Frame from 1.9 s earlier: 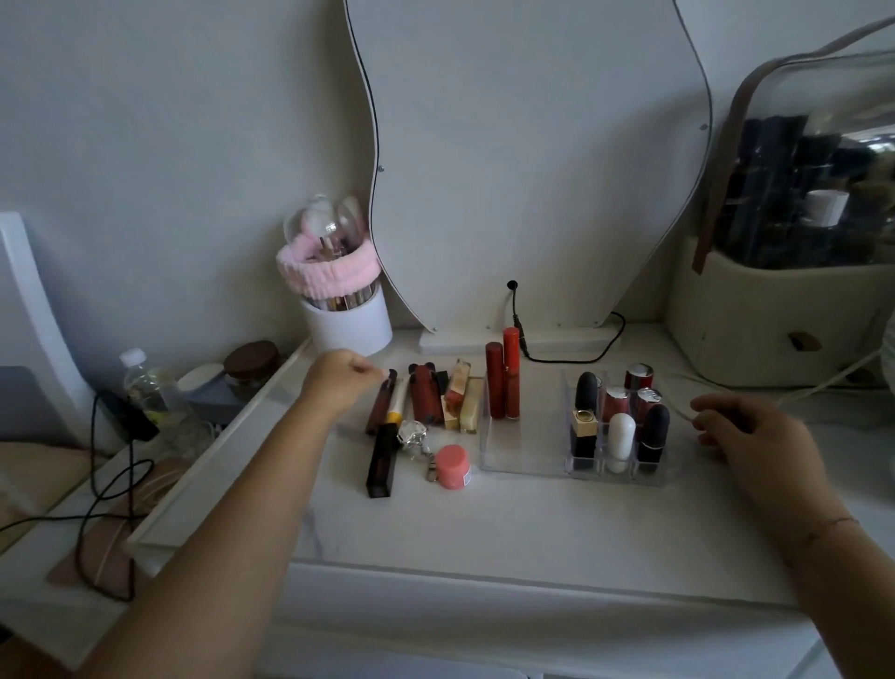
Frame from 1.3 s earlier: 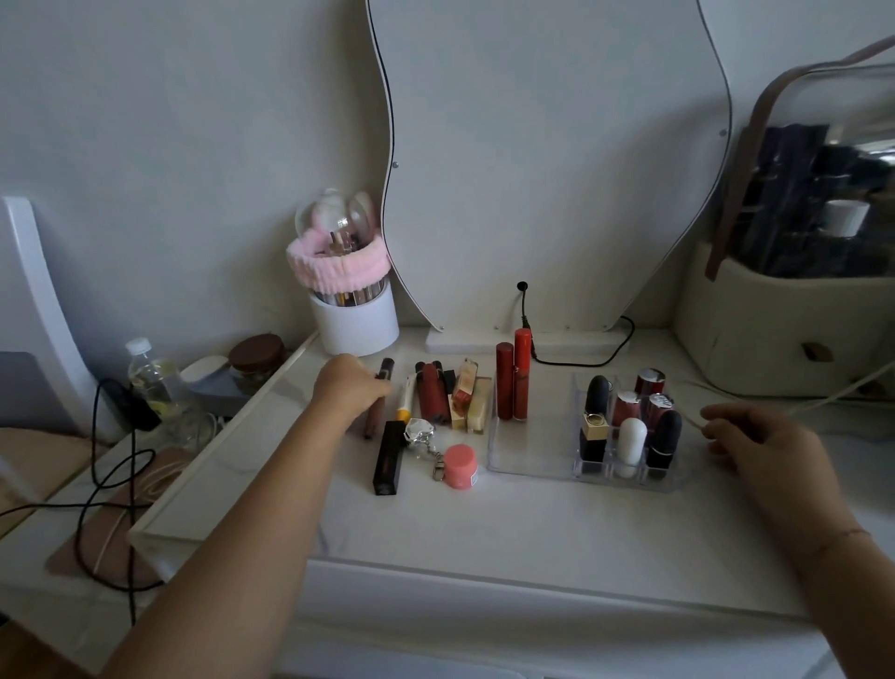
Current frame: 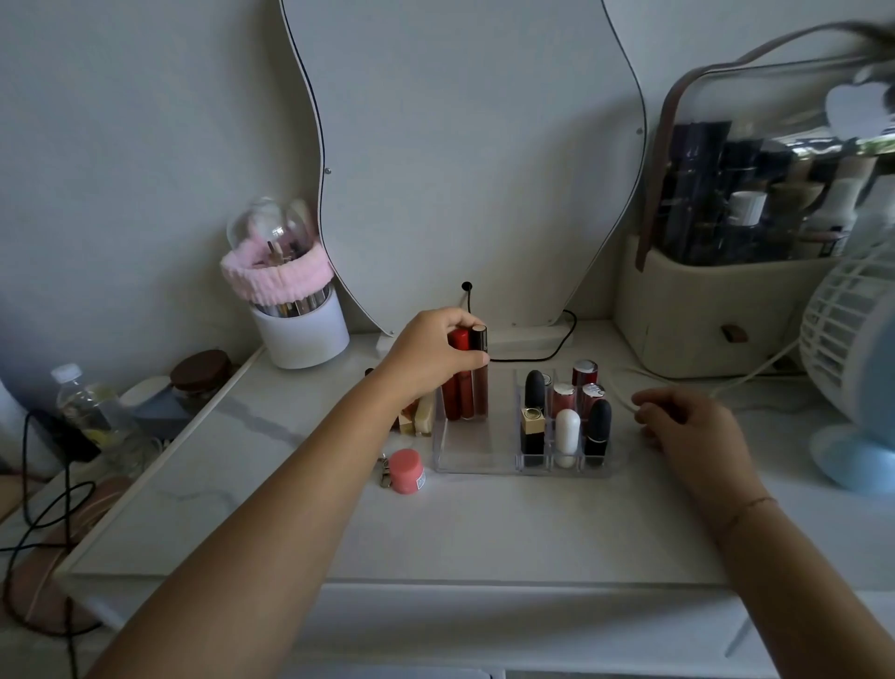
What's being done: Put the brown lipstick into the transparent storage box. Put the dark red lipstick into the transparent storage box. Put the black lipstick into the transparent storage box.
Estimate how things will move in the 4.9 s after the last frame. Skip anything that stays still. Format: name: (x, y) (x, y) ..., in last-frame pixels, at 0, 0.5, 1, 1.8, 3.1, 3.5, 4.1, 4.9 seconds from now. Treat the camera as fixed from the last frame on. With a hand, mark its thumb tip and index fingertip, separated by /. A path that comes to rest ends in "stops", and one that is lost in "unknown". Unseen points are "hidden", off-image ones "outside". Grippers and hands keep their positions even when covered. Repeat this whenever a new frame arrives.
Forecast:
dark red lipstick tube: (384, 399) (384, 399) (384, 399) (379, 296) (496, 382) stops
black rectangular lipstick: (338, 468) (338, 468) (338, 468) (338, 468) (338, 468) (338, 468) (324, 442) (532, 341)
left hand: (491, 356)/(490, 327) (487, 357)/(479, 316) (379, 376)/(363, 390) (370, 270)/(370, 261) (502, 365)/(503, 340) (354, 319)/(352, 308) (338, 434)/(341, 410) (543, 340)/(548, 309)

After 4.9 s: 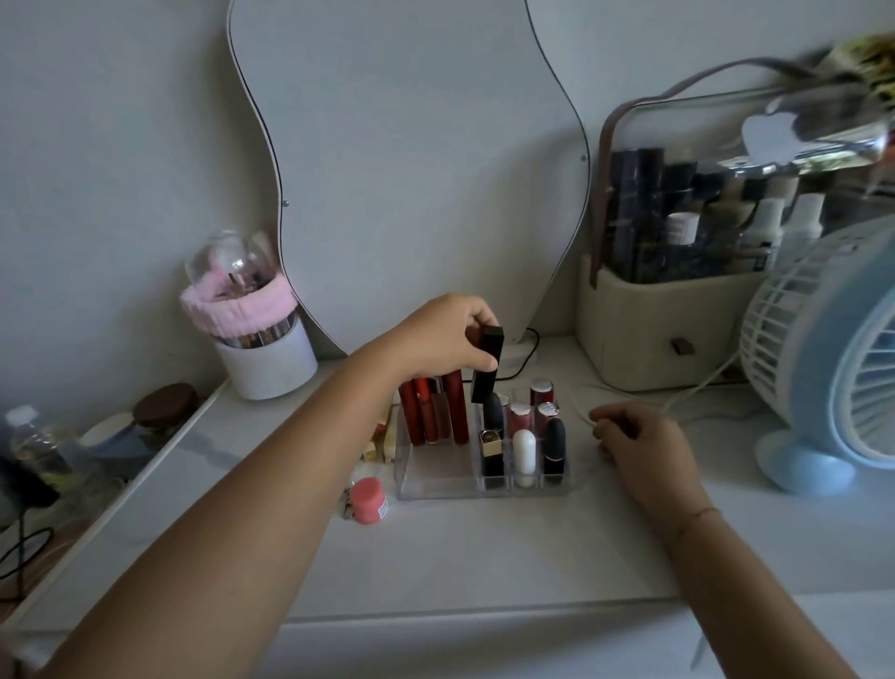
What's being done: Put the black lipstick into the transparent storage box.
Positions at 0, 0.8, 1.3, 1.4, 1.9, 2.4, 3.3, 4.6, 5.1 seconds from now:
black rectangular lipstick: (487, 364) (492, 365) (490, 366) (494, 367) (486, 368) (482, 370) (480, 361) (427, 335) (445, 338)
left hand: (497, 362)/(501, 332) (500, 367)/(517, 338) (500, 368)/(516, 337) (505, 370)/(517, 338) (494, 368)/(502, 338) (488, 374)/(494, 342) (487, 353)/(495, 337) (430, 335)/(434, 301) (447, 340)/(454, 304)
right hand: (599, 422)/(587, 413) (601, 422)/(587, 414) (601, 422)/(587, 414) (601, 423)/(588, 414) (601, 423)/(587, 414) (599, 422)/(587, 415) (597, 424)/(585, 415) (493, 403)/(475, 396) (499, 400)/(480, 397)

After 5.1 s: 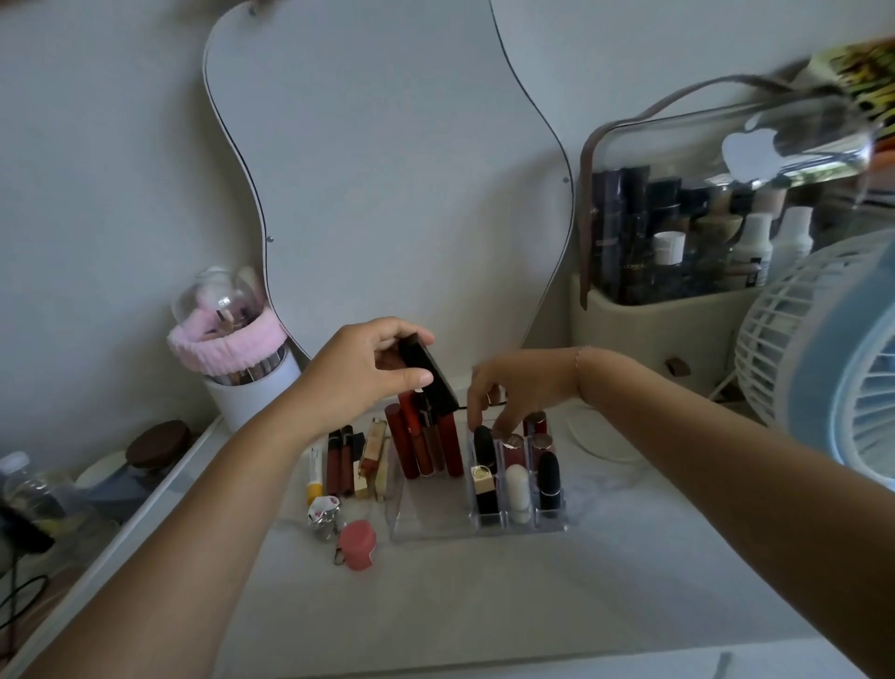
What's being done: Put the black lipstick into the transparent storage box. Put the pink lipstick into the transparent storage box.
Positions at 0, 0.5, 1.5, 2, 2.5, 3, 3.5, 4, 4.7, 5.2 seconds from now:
black rectangular lipstick: (428, 375) (423, 382) (413, 393) (410, 424) (420, 475) (430, 480) (429, 492) stops
pink lipstick with silver end: hidden hidden hidden (485, 410) (479, 384) (580, 412) (646, 571) (630, 565) (623, 490) (618, 494)
left hand: (431, 377)/(437, 339) (427, 382)/(435, 346) (416, 393)/(425, 357) (414, 423)/(424, 384) (425, 471)/(438, 439) (437, 477)/(443, 436) (474, 501)/(452, 453) (655, 572)/(629, 540) (540, 491)/(510, 463) (492, 484)/(471, 470)
right hand: (490, 433)/(471, 429) (488, 433)/(468, 427) (488, 433)/(469, 427) (489, 433)/(471, 425) (492, 373)/(494, 364) (601, 410)/(605, 397) (621, 446)/(606, 435) (620, 461)/(609, 456) (637, 469)/(615, 485) (630, 473)/(610, 492)

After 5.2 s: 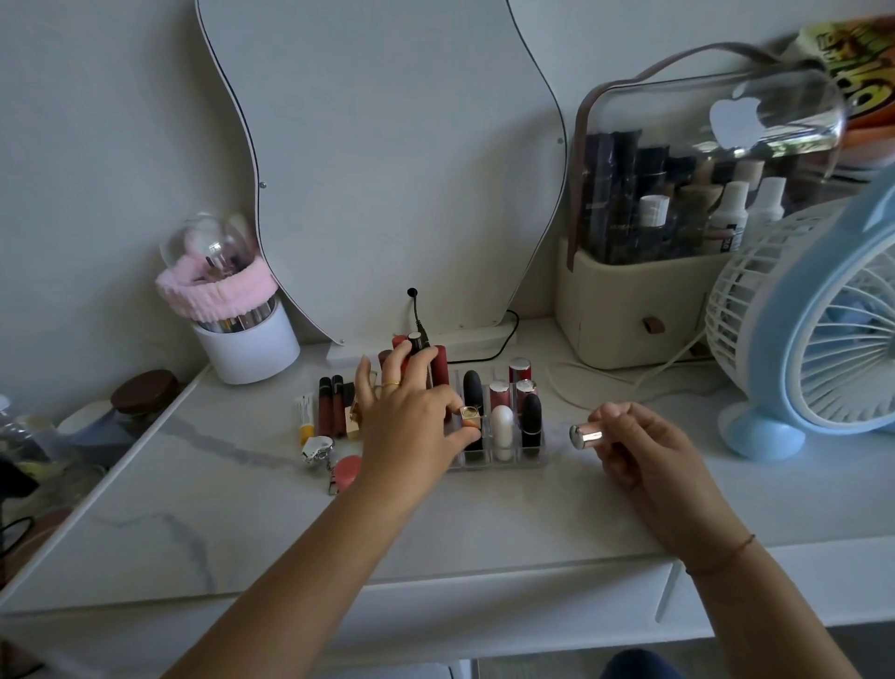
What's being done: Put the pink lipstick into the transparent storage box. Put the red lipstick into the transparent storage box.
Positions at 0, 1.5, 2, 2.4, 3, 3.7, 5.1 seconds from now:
pink lipstick with silver end: (593, 434) (586, 433) (587, 431) (587, 431) (588, 430) (587, 431) (471, 382)
black and gold square lipstick: (473, 428) hidden hidden hidden (461, 384) stops
black bullet-shaped lipstick: (473, 391) (473, 391) (473, 391) (473, 391) (480, 352) (485, 382) hidden
left hand: (479, 424)/(460, 412) (463, 371)/(477, 367) (461, 369)/(478, 367) (455, 382)/(484, 355) (480, 336)/(492, 329) (488, 376)/(495, 363) (401, 416)/(401, 377)
right hand: (606, 409)/(588, 427) (601, 411)/(585, 425) (601, 411)/(587, 425) (602, 412)/(586, 424) (604, 409)/(588, 424) (604, 410)/(588, 425) (465, 368)/(459, 350)

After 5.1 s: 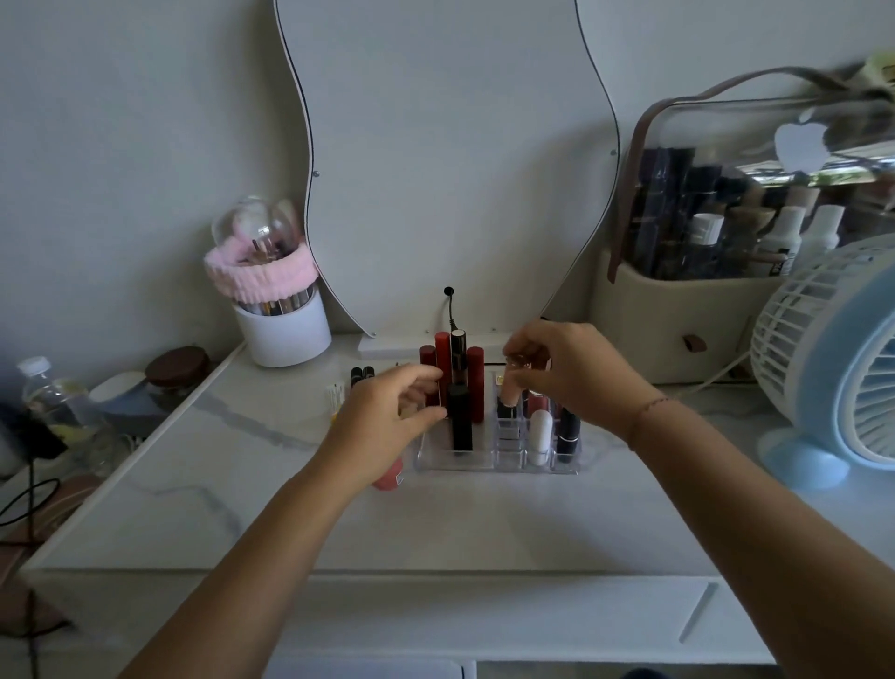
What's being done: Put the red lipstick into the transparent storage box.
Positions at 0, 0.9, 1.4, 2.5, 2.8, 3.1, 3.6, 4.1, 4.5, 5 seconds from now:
black rectangular lipstick: (460, 419) (460, 417) (469, 396) (474, 416) (474, 416) (474, 416) (474, 417) (466, 391) (551, 319) (563, 344)
red lipstick with silver trim: (559, 378) (559, 378) (559, 378) (559, 378) (559, 378) (557, 381) (526, 380) (511, 431) stops
left hand: (441, 411)/(443, 373) (333, 435)/(337, 429) (334, 434)/(334, 430) (324, 428)/(330, 423) (423, 418)/(421, 391) (469, 412)/(456, 376) (473, 412)/(462, 383) (459, 375)/(457, 351) (475, 323)/(472, 297) (422, 413)/(425, 396)
right hand: (509, 369)/(503, 351) (443, 393)/(441, 368) (461, 371)/(457, 356) (590, 362)/(582, 352) (556, 366)/(553, 356) (546, 371)/(546, 362) (524, 354)/(516, 337) (493, 399)/(488, 369) (535, 337)/(535, 313) (551, 352)/(553, 340)

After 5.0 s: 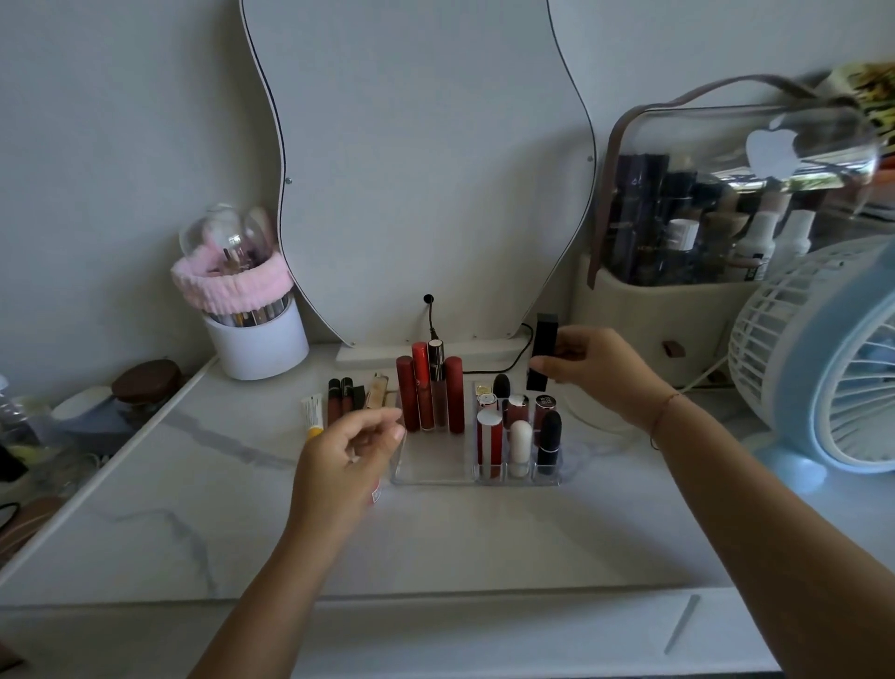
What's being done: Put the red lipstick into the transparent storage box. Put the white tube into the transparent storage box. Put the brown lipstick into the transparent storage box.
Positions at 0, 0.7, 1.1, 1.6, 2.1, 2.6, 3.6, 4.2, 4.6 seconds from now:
black rectangular lipstick: (541, 353) (537, 385) stops
white tube with yellow cap: (313, 416) (313, 416) (313, 416) (306, 427) (330, 341) (406, 403) stops
reddish-brown lip gloss with black cap: (334, 402) (334, 402) (334, 402) (334, 402) (334, 402) (334, 402) (334, 402) (322, 411) (315, 411)
left hand: (397, 428)/(401, 410) (376, 432)/(380, 415) (302, 408)/(301, 402) (319, 412)/(295, 411) (330, 317)/(332, 315) (409, 389)/(402, 375) (353, 394)/(333, 402) (335, 403)/(325, 398) (325, 404)/(322, 401)
right hand: (530, 361)/(531, 349) (542, 358)/(534, 359) (576, 394)/(566, 401) (566, 414)/(560, 419) stops

